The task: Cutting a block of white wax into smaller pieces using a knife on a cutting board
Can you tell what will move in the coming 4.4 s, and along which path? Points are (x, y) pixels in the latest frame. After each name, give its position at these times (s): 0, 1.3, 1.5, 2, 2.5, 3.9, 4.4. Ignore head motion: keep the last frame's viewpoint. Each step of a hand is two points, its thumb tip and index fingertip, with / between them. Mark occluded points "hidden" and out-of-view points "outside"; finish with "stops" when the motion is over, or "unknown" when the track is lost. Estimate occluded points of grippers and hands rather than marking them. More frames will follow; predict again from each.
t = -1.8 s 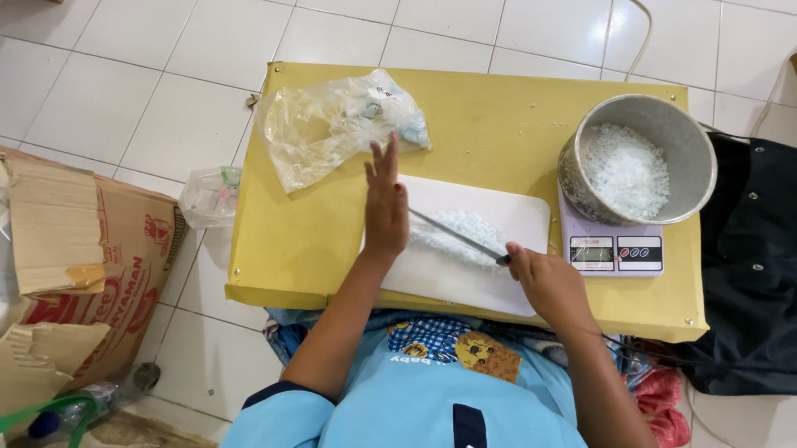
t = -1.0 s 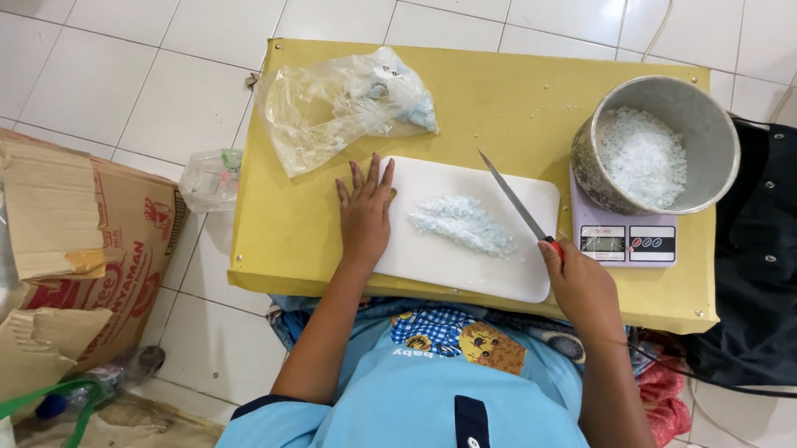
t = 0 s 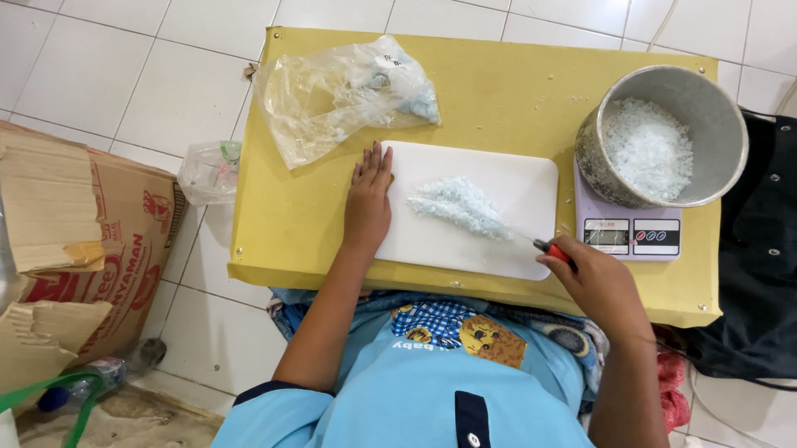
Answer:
knife with red and black handle: (513, 233) (474, 245) (486, 258) (504, 197) (491, 191) (496, 182) (496, 182)
pile of chopped white wax: (461, 207) (479, 208) (480, 206) (478, 205) (477, 213) stops
left hand: (382, 185)/(390, 150) (359, 175)/(344, 140) (360, 175)/(345, 140) (384, 179)/(371, 141) (381, 180)/(381, 141) (272, 159)/(247, 145) (276, 158)/(253, 144)
right hand: (543, 256)/(548, 249) (480, 274)/(485, 293) (498, 295)/(506, 310) (527, 227)/(536, 207) (523, 203)/(513, 193) (522, 193)/(517, 185) (519, 194)/(518, 184)

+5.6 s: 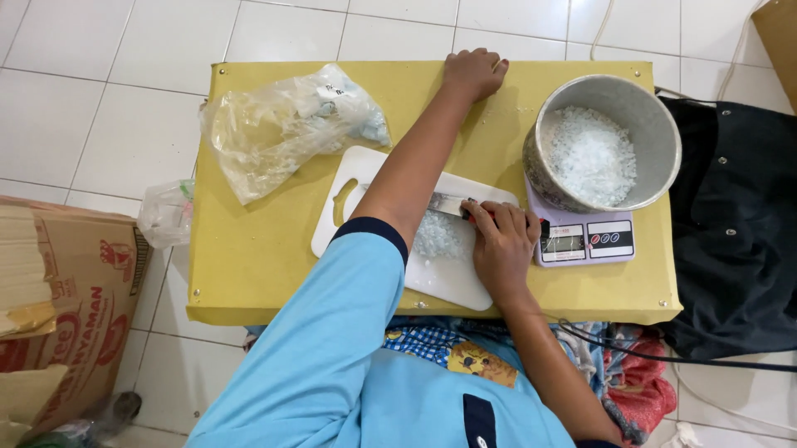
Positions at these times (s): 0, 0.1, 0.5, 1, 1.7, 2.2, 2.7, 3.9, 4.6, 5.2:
knife with red and black handle: (453, 205) (454, 206) (452, 206) (449, 212) (449, 217) (456, 289) (450, 258) (443, 252) (444, 261) (444, 253)
white cutting board: (417, 228) (417, 228) (417, 228) (417, 228) (412, 251) (408, 263) (384, 288) stops
left hand: (504, 62)/(495, 66) (502, 61)/(495, 68) (502, 59)/(497, 65) (383, 112)/(419, 136) (325, 177)/(372, 170) (325, 198)/(367, 175) (304, 183)/(350, 172) (423, 206)/(407, 171) stops
right hand: (484, 215)/(467, 203) (486, 215)/(467, 202) (483, 215)/(466, 203) (479, 218)/(466, 209) (475, 224)/(467, 216) (484, 293)/(484, 282) (480, 265)/(482, 254) (466, 263)/(477, 256) (462, 258)/(485, 269) (469, 241)/(487, 263)

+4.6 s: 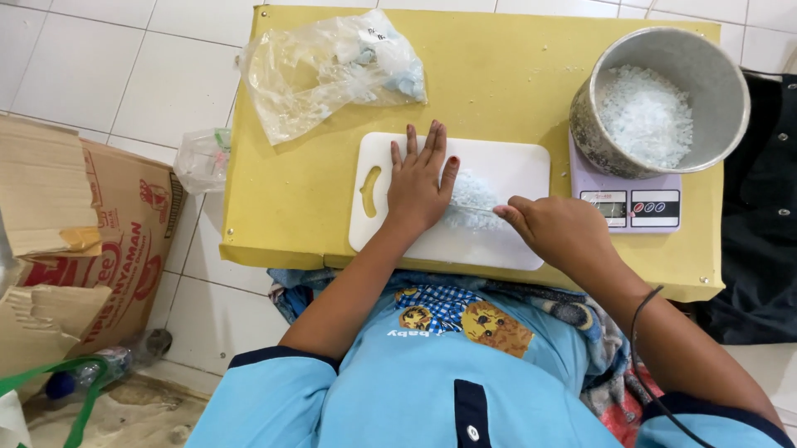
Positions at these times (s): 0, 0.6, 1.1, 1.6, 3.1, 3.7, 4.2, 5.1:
knife with red and black handle: (481, 212) (480, 207) (489, 207) (488, 208) (485, 221) (467, 201) (476, 191) (467, 190)
left hand: (458, 162)/(443, 128) (462, 157)/(443, 122) (473, 164)/(452, 127) (470, 159)/(447, 126) (446, 195)/(444, 137) (386, 185)/(367, 138) (425, 189)/(424, 139) (447, 142)/(426, 105)
right hand: (501, 207)/(521, 224) (508, 194)/(522, 221) (523, 207)/(536, 233) (521, 200)/(535, 225) (515, 206)/(528, 234) (502, 193)/(508, 233) (506, 183)/(517, 217) (497, 170)/(516, 202)

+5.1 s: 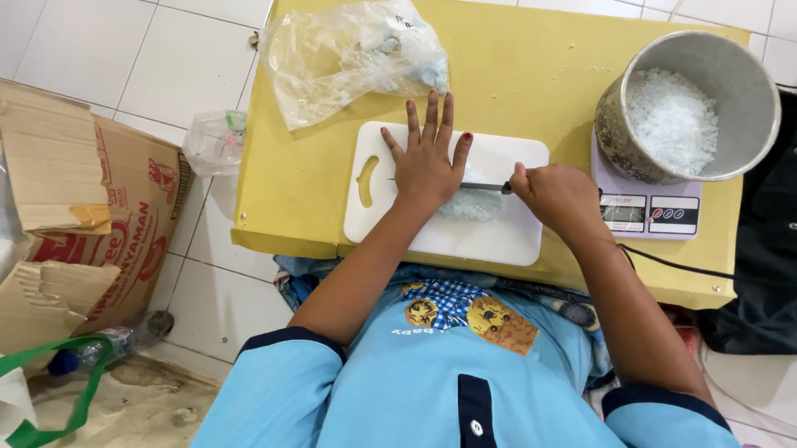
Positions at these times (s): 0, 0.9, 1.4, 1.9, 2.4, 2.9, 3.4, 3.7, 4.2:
left hand: (470, 136)/(450, 98) (470, 135)/(453, 99) (467, 133)/(450, 98) (464, 120)/(449, 81) (462, 126)/(448, 90) (454, 131)/(440, 97) (460, 131)/(443, 96) stops

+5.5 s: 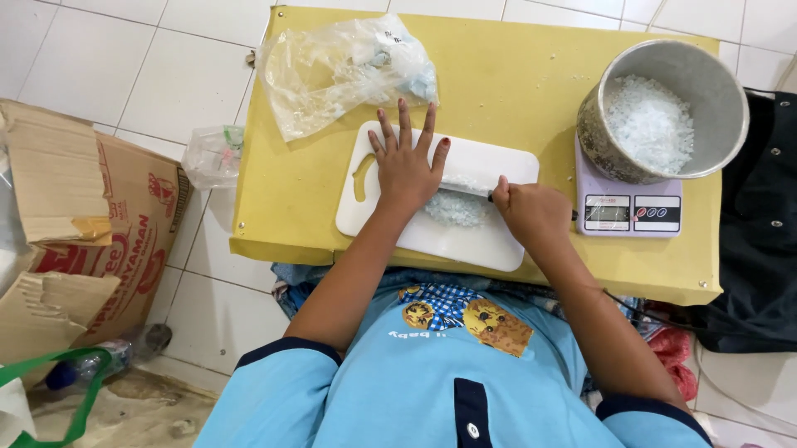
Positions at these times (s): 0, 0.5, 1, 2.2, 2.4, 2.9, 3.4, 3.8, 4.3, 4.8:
knife with red and black handle: (476, 188) (476, 189) (476, 199) (463, 205) (459, 204) stops
left hand: (448, 141)/(433, 107) (453, 135)/(435, 103) (453, 138)/(437, 105) (431, 145)/(415, 110) (425, 139)/(411, 107) (427, 139)/(412, 101) (424, 143)/(409, 106) (426, 148)/(409, 110) (418, 142)/(403, 108) unknown
right hand: (505, 182)/(513, 206) (505, 181)/(516, 210) (504, 188)/(513, 218) (481, 215)/(498, 216) (474, 212)/(497, 216) (476, 218)/(493, 221) (472, 217)/(489, 220) (470, 224)/(486, 226) (473, 214)/(486, 211) (469, 218)/(486, 218)

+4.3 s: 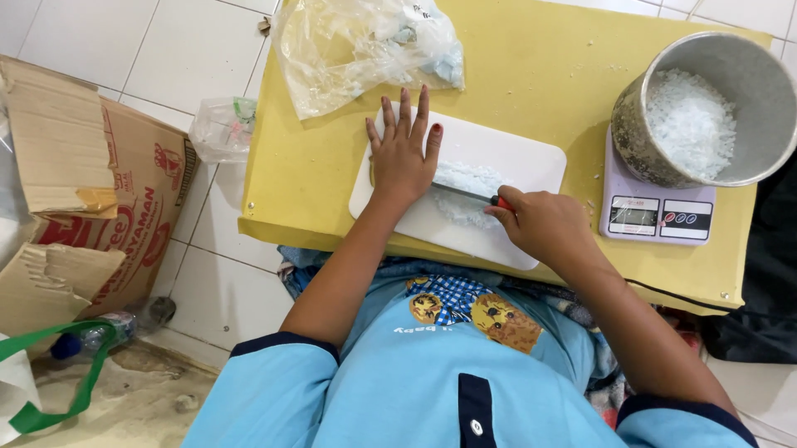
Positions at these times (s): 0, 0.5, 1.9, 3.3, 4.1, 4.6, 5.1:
knife with red and black handle: (476, 197) (474, 201) (475, 199) (491, 198) (499, 199) (497, 202) (497, 193)
right hand: (493, 208)/(507, 206) (490, 213)/(507, 213) (489, 212)/(506, 213) (513, 187)/(523, 212) (530, 188)/(537, 212) (531, 194)/(539, 220) (533, 181)/(540, 213)

